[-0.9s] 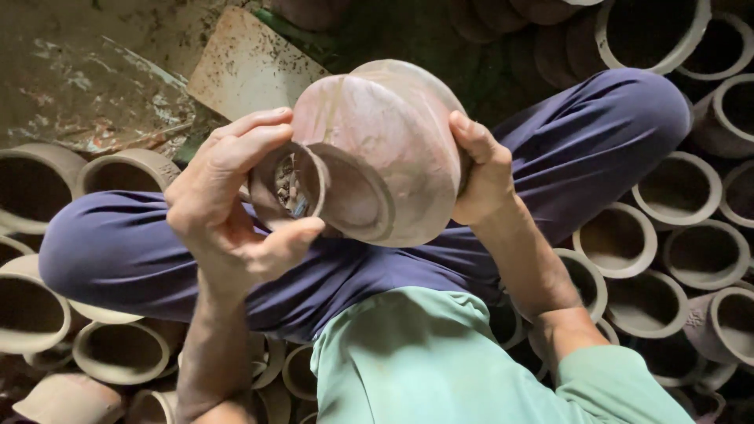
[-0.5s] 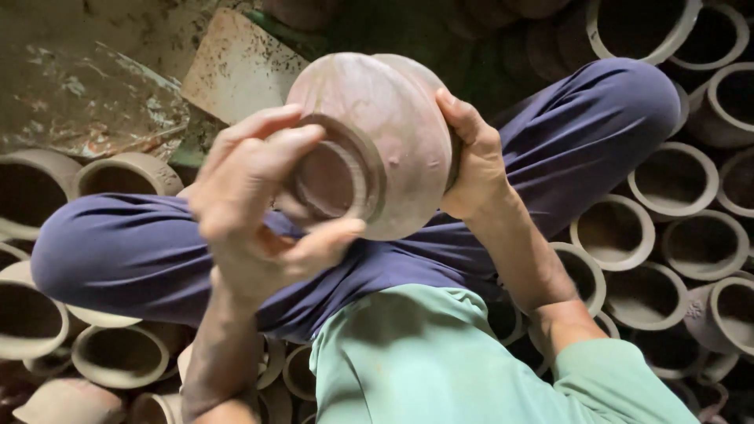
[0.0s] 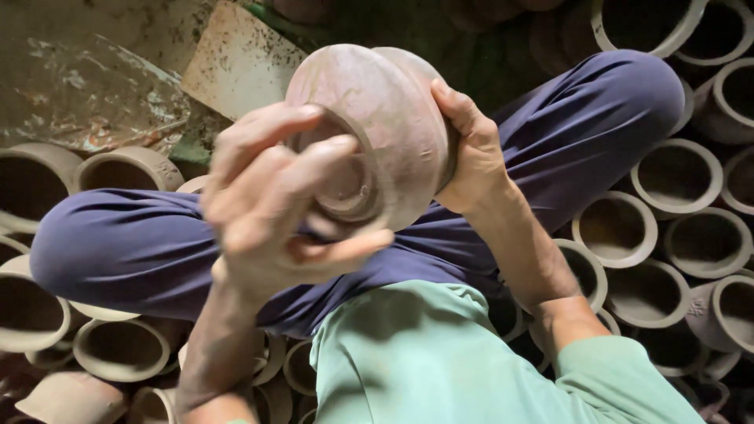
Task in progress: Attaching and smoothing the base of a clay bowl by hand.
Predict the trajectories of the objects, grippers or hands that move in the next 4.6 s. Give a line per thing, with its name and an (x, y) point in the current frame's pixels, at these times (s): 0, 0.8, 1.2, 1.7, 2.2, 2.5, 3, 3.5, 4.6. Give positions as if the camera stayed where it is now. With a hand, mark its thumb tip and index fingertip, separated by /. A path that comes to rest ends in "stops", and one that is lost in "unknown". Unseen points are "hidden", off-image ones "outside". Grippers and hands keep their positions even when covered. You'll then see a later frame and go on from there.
pinkish clay bowl: (371, 139) (367, 141) (368, 134) (366, 128) (378, 136) (374, 141) (360, 157) (367, 132) (372, 139)
metal ring scraping tool: (330, 183) (239, 120) (305, 216) (349, 208) (304, 129) (281, 95) (262, 94) (348, 220) (287, 89)
left hand: (392, 210)/(343, 133) (186, 134)/(260, 110) (326, 237)/(272, 155) (397, 233)/(324, 179) (338, 153)/(284, 96) (274, 115)/(274, 84) (208, 115)/(261, 72) (390, 240)/(319, 190) (285, 106)/(276, 68)
right hand: (443, 83)/(387, 89) (450, 128)/(394, 117) (450, 79)/(404, 81) (445, 92)/(387, 91) (441, 142)/(404, 111) (439, 140)/(405, 111) (433, 116)/(380, 111) (447, 91)/(396, 83) (429, 146)/(398, 116)

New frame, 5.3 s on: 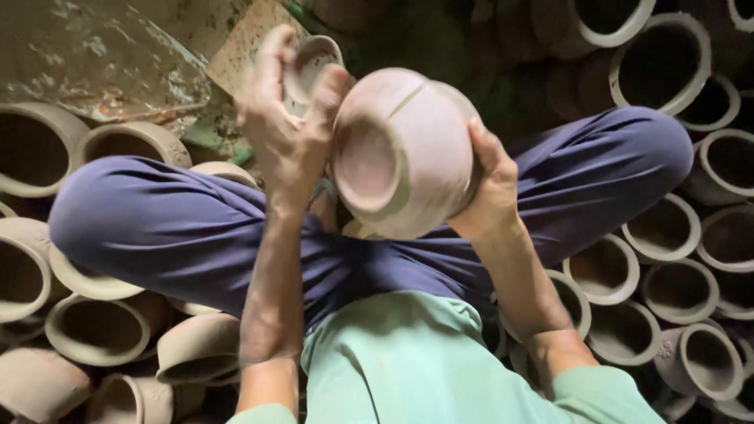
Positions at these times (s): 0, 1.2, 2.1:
pinkish clay bowl: (405, 153) (419, 153) (434, 160)
metal ring scraping tool: (313, 73) (350, 90) (359, 158)
left hand: (330, 76)/(301, 39) (365, 108)/(343, 70) (396, 191)/(346, 106)
right hand: (480, 123)/(432, 112) (485, 148)/(445, 129) (488, 167)/(490, 151)

